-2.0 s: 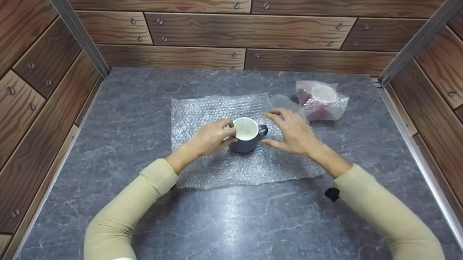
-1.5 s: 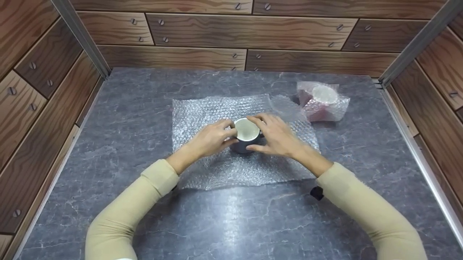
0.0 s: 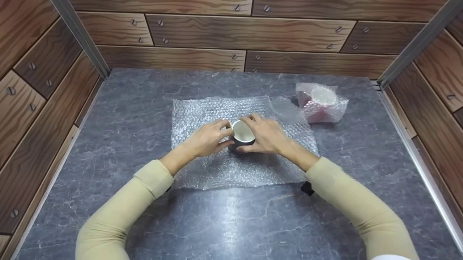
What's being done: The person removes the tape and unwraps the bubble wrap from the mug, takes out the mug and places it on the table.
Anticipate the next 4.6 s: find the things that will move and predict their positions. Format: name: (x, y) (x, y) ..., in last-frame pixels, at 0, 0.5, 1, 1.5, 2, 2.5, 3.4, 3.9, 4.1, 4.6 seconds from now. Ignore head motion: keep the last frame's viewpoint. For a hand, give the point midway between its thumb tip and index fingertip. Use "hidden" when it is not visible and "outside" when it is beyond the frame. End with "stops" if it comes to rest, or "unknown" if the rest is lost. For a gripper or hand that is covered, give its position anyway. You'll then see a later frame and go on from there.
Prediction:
dark blue mug with white interior: (243, 136) (242, 137) (243, 137) (242, 138) (245, 140) (255, 141) (280, 141) (296, 138) (305, 138) (327, 134)
left hand: (240, 143) (233, 152) (235, 166) (237, 171) stops
right hand: (245, 138) (244, 138) (244, 137) (244, 138) (247, 140) (257, 142) (282, 141) (299, 138) (308, 137) (329, 134)

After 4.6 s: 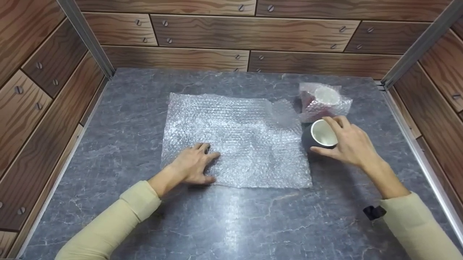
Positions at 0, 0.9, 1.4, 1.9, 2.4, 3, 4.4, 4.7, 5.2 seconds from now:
dark blue mug with white interior: (320, 137) (354, 139) (365, 138) (373, 139) (373, 139) (373, 140) (384, 125) stops
right hand: (322, 137) (355, 138) (367, 137) (373, 137) (375, 137) (367, 137) (301, 145) (293, 148) (287, 147)

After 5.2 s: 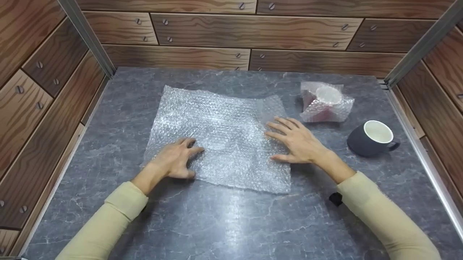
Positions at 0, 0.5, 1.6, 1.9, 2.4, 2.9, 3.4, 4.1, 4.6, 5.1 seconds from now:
left hand: (208, 163) (208, 163) (218, 160) (229, 164) (249, 164) (261, 166) stops
right hand: (273, 149) (280, 150) (273, 156) (273, 155) (272, 156) (272, 155) (272, 155) (273, 143) (272, 136) (273, 132)

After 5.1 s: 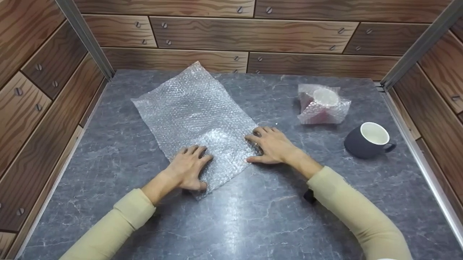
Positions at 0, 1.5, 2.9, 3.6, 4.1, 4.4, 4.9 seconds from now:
clear bubble wrap sheet: (199, 125) (194, 122) (180, 118) stops
left hand: (218, 172) (194, 170) (194, 147) stops
right hand: (252, 151) (245, 161) (219, 164) (219, 163) (228, 158) (244, 149) (285, 125)

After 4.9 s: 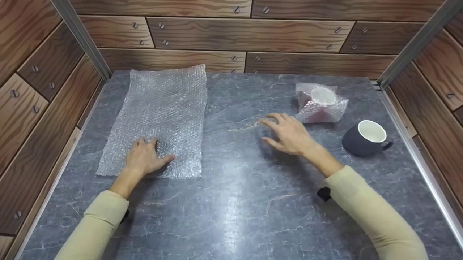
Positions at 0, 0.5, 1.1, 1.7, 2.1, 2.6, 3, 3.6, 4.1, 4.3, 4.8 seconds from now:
red mug in bubble wrap: (320, 103) (320, 103) (320, 103) (331, 98) (330, 98) (330, 98) (330, 98) (329, 99) (325, 101) (322, 102) (314, 106)
left hand: (174, 150) (176, 149) (177, 148) (177, 147) (172, 148) (172, 147) (179, 144) (209, 138) (233, 136) (240, 136) (253, 133)
right hand: (266, 133) (300, 110) (319, 106) (327, 104) (328, 104) (329, 103) (330, 104) (328, 104) (324, 105) (322, 106) (316, 110)

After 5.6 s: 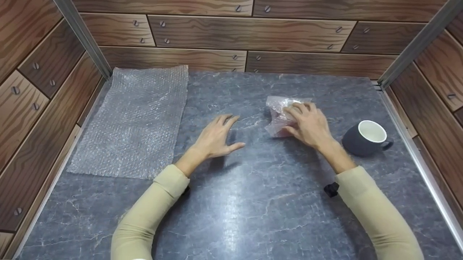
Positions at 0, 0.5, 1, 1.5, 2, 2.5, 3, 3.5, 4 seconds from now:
red mug in bubble wrap: (290, 117) (282, 121) (275, 125) (268, 128) (264, 130) (262, 131) stops
left hand: (249, 134) (257, 132) (264, 130) (267, 132) (266, 134) (266, 136) (265, 137) stops
right hand: (289, 123) (283, 126) (276, 131) (272, 135) (267, 139) (267, 141) (268, 141) (276, 141) (280, 141)

